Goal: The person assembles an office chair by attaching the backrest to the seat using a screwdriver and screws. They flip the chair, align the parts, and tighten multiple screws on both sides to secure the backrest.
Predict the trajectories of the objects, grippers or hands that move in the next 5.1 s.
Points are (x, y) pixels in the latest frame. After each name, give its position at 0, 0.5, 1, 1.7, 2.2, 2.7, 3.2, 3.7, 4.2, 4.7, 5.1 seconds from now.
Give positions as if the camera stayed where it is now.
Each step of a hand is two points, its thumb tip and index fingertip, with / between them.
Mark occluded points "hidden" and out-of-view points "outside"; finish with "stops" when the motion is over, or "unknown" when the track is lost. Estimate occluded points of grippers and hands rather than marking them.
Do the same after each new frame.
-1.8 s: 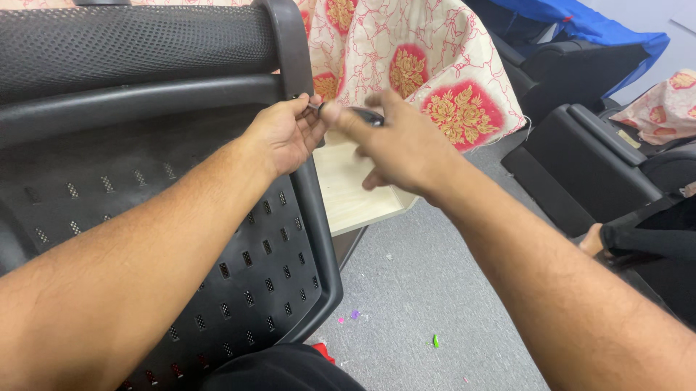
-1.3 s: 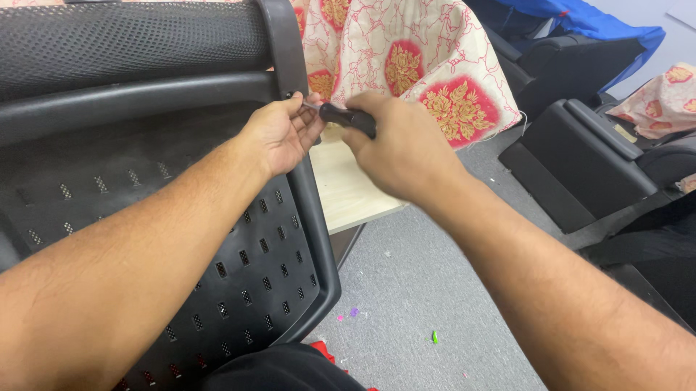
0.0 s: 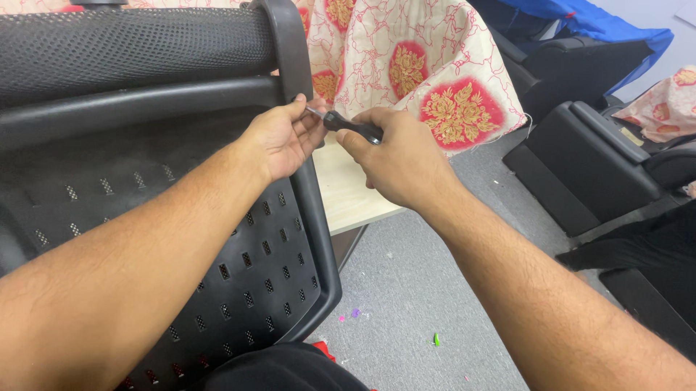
black office chair: (158, 190) (161, 195) (188, 200) (202, 203) (225, 210) (246, 222) (307, 241) stops
black-handled screwdriver with bright shaft: (335, 121) (337, 142) (360, 124) (334, 195) (340, 212) (351, 211) (377, 200) (406, 180) (408, 182) (403, 169) (416, 174)
left hand: (301, 96)/(317, 104) (276, 102)/(288, 133) (249, 86)/(259, 111) (249, 105)/(224, 73) (250, 103)/(230, 76) (254, 105)/(236, 76) (296, 122)/(282, 112) (337, 119)/(347, 131) (343, 112)/(354, 123) (344, 111)/(359, 117) (352, 116)/(381, 121)
right hand: (339, 138)/(353, 136) (344, 157)/(353, 150) (370, 141)/(371, 138) (311, 223)/(329, 221) (317, 238)/(334, 236) (327, 238)/(344, 237) (366, 223)/(363, 215) (399, 228)/(389, 153) (403, 207)/(382, 158) (394, 192)/(398, 146) (392, 187)/(402, 149)

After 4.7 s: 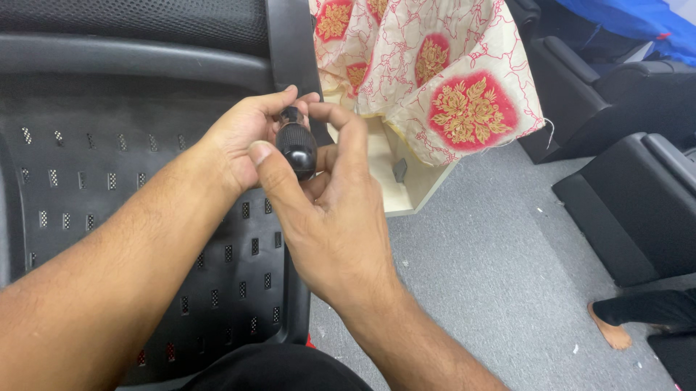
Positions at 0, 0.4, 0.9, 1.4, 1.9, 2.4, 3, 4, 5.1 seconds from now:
black-handled screwdriver with bright shaft: (295, 139) (289, 141) (292, 141) (294, 140) (294, 138) hidden hidden (300, 154) (310, 173)
left hand: (295, 85)/(315, 95) (295, 89)/(327, 100) (288, 86)/(311, 96) (288, 83)/(319, 97) (296, 87)/(318, 94) (295, 88)/(324, 100) (298, 94)/(322, 110) (292, 106)/(327, 97) (299, 142)/(303, 147)
right hand: (265, 158)/(303, 116) (261, 151)/(264, 106) (273, 160)/(273, 112) (246, 162)/(284, 113) (281, 152)/(265, 118) (279, 163)/(265, 127) (306, 171)/(282, 116) (271, 165)/(288, 125) (315, 180)/(301, 163)

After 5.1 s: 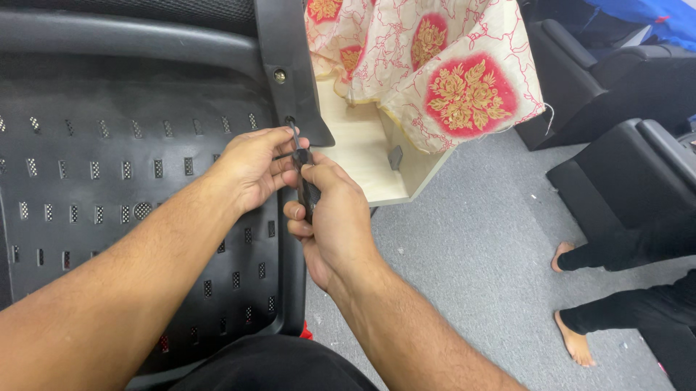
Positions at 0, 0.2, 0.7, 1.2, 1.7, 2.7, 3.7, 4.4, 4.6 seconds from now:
black-handled screwdriver with bright shaft: (303, 165) (304, 165) (303, 138) (303, 134) (305, 127) (303, 122) (287, 130) (297, 139) (293, 132)
left hand: (290, 130)/(295, 135) (290, 128)/(295, 135) (292, 126)/(299, 135) (296, 114)/(302, 126) (297, 109)/(310, 116) (308, 230)/(332, 190) (284, 241)/(315, 199) (285, 237)/(326, 190) (290, 235)/(327, 179)
right hand: (309, 172)/(294, 154) (313, 163)/(296, 152) (302, 153)/(305, 137) (305, 113)/(292, 134) (278, 146)/(298, 117) (310, 104)/(308, 119) (295, 161)/(305, 150) (298, 157)/(311, 136) (285, 117)/(289, 123)

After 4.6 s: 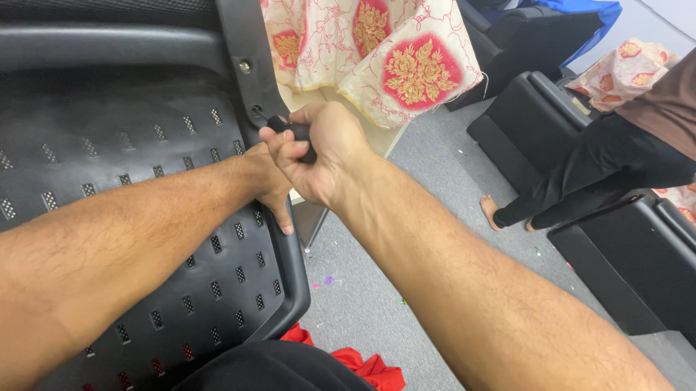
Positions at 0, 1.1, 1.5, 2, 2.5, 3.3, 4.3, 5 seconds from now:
black-handled screwdriver with bright shaft: (281, 126) (284, 128) (271, 117) (267, 122) (272, 127) (281, 128) (276, 119) (303, 163)
left hand: (283, 232)/(304, 170) (282, 231)/(288, 180) (286, 230)/(300, 185) (282, 234)/(297, 186) (278, 233)/(297, 181) (282, 230)/(302, 175) (282, 229)/(290, 182) (284, 233)/(275, 190)
right hand: (273, 113)/(272, 118) (283, 132)/(278, 117) (297, 146)/(296, 132) (294, 149)/(287, 129) (294, 150)/(293, 137) (285, 145)/(280, 123) (299, 157)/(287, 126) (304, 181)/(310, 148)

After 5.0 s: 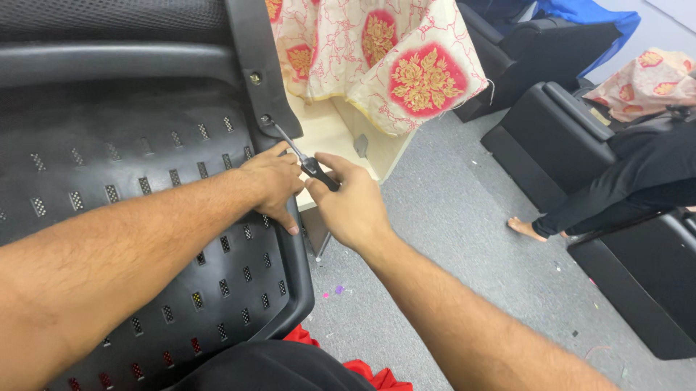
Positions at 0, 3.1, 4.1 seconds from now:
black-handled screwdriver with bright shaft: (311, 166) hidden (136, 192)
black-handled screwdriver with dark shaft: hidden outside (321, 200)
left hand: (293, 235)/(286, 194) outside (175, 184)/(167, 153)
right hand: (311, 183)/(318, 152) outside (331, 214)/(311, 218)

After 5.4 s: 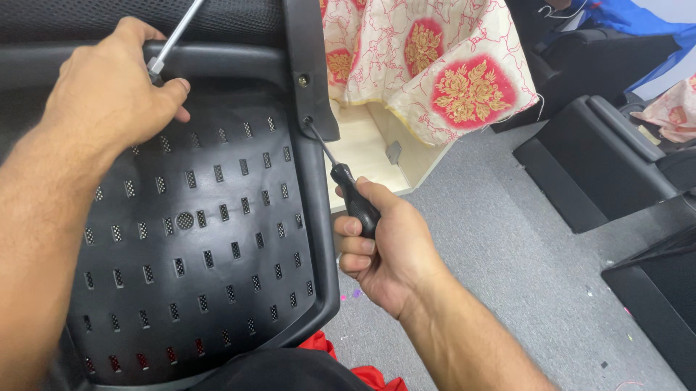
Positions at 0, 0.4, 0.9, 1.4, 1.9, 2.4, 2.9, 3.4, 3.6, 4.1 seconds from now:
black-handled screwdriver with bright shaft: (155, 67) (152, 59) (161, 90) (318, 184) (312, 181) (311, 182) (311, 182) (308, 176) (307, 178) (218, 161)
black-handled screwdriver with dark shaft: (343, 176) (350, 169) (352, 167) (345, 168) (344, 165) (341, 164) (340, 165) (339, 158) (335, 159) (350, 155)
left hand: (179, 86)/(149, 37) (179, 79)/(156, 41) (208, 82)/(193, 54) (340, 140)/(347, 159) (336, 139)/(345, 152) (329, 137)/(343, 145) (327, 141)/(343, 140) (323, 134)/(337, 139) (324, 127)/(333, 139) (252, 129)/(238, 115)
right hand: (361, 182)/(353, 197) (335, 188)/(346, 156) (348, 182)/(350, 154) (325, 184)/(336, 147) (333, 190)/(346, 160) (343, 177)/(351, 165) (338, 182)/(331, 153) (334, 170)/(335, 139) (321, 177)/(333, 138) (372, 153)/(357, 151)

